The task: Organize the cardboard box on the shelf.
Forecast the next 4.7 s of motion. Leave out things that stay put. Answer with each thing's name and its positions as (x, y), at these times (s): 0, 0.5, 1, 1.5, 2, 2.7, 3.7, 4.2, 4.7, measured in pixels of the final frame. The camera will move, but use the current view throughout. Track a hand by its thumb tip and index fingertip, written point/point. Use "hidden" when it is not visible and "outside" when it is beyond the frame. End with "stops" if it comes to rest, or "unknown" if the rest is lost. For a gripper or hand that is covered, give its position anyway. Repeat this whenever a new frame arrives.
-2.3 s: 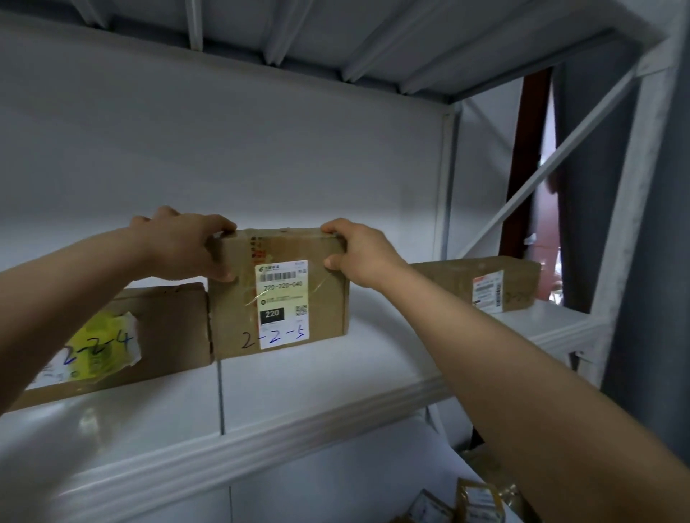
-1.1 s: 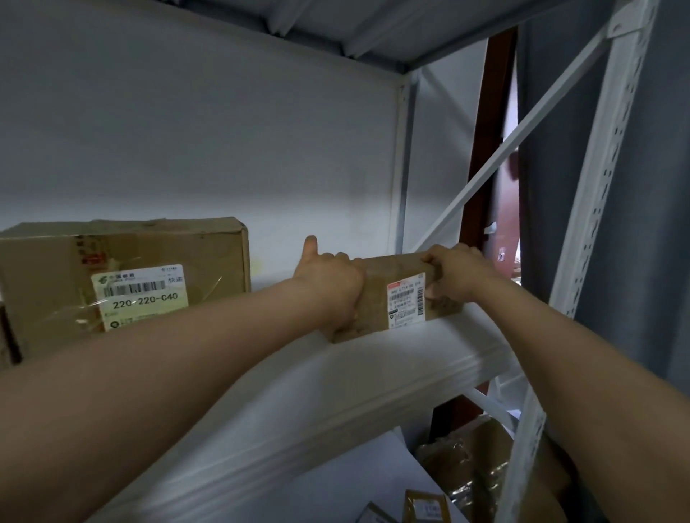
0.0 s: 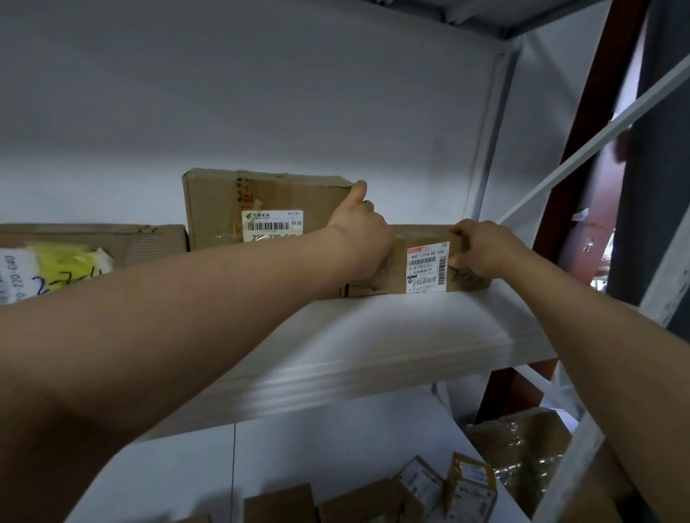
long cardboard box with red-and-white label: (418, 260) (389, 270) hidden hidden hidden hidden hidden hidden hidden
small cardboard box with blue-printed tape: (194, 519) (194, 519) (194, 519) (194, 519) (194, 519) (194, 519) outside outside outside
left hand: (369, 247)/(363, 250) (291, 280)/(314, 266) outside outside outside outside outside outside outside
right hand: (450, 261)/(455, 231) (387, 275)/(398, 266) outside outside outside outside outside/(155, 522) outside outside

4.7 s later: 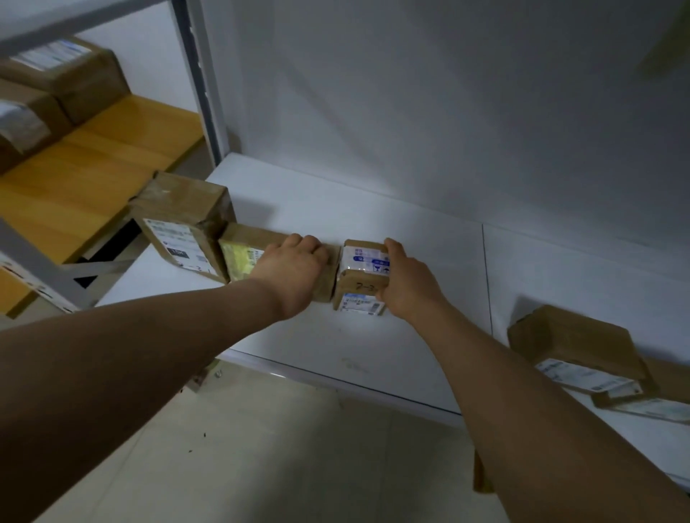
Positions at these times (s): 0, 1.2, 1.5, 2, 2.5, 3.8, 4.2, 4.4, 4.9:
small cardboard box with blue-printed tape: (362, 277) (343, 285) stops
wide brown cardboard box with white label: (577, 350) (578, 353) (549, 340) (448, 300) (444, 301) (448, 320) stops
narrow oblong cardboard box with white label: (652, 393) (652, 393) (652, 393) (652, 393) (652, 393) (584, 362) (497, 314) (477, 309) (465, 309)
left hand: (301, 285)/(324, 249) (555, 372)/(581, 307) (528, 352)/(554, 292) (424, 321)/(447, 255) (419, 328)/(456, 251) (619, 372)/(624, 350) (530, 320)/(538, 301) (508, 319)/(518, 295) (502, 333)/(526, 287)
right hand: (379, 291)/(389, 237) (628, 379)/(624, 354) (572, 368)/(593, 325) (476, 318)/(481, 281) (472, 325)/(485, 283) (656, 382)/(649, 344) (568, 337)/(574, 304) (555, 331)/(555, 299) (541, 331)/(550, 291)

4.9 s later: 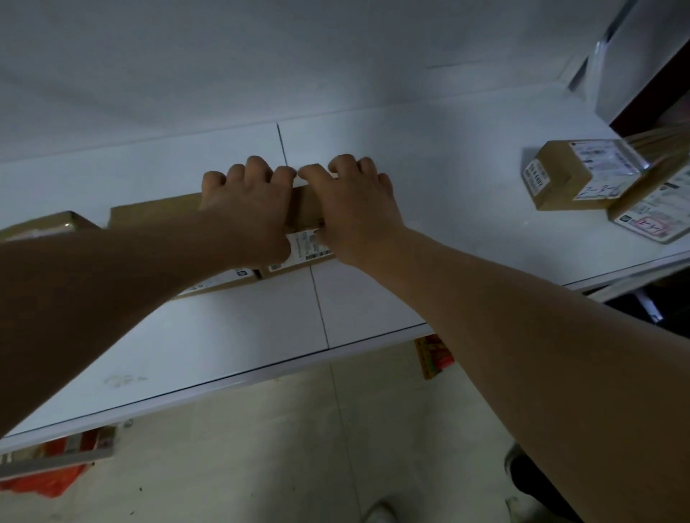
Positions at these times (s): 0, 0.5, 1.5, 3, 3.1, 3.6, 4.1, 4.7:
narrow oblong cardboard box with white label: (305, 229) (280, 195) stops
small cardboard box with wraparound white label: (582, 174) (582, 174) (558, 193) (423, 174) stops
upright cardboard box with shiny tape and red-stamped label: (658, 198) (658, 198) (658, 198) (658, 198) (658, 198) (634, 194) (494, 191) (453, 185)
left hand: (280, 246)/(286, 175) (479, 223)/(489, 150) (553, 202)/(552, 162) (582, 214)/(601, 157) (598, 209)/(622, 154) (583, 208)/(605, 167) (509, 181)/(510, 136) (447, 199)/(446, 181)
right hand: (320, 221)/(306, 166) (512, 203)/(501, 161) (588, 201)/(586, 171) (632, 180)/(657, 134) (664, 168)/outside (672, 156)/outside (525, 162)/(568, 139) (464, 165)/(507, 141)

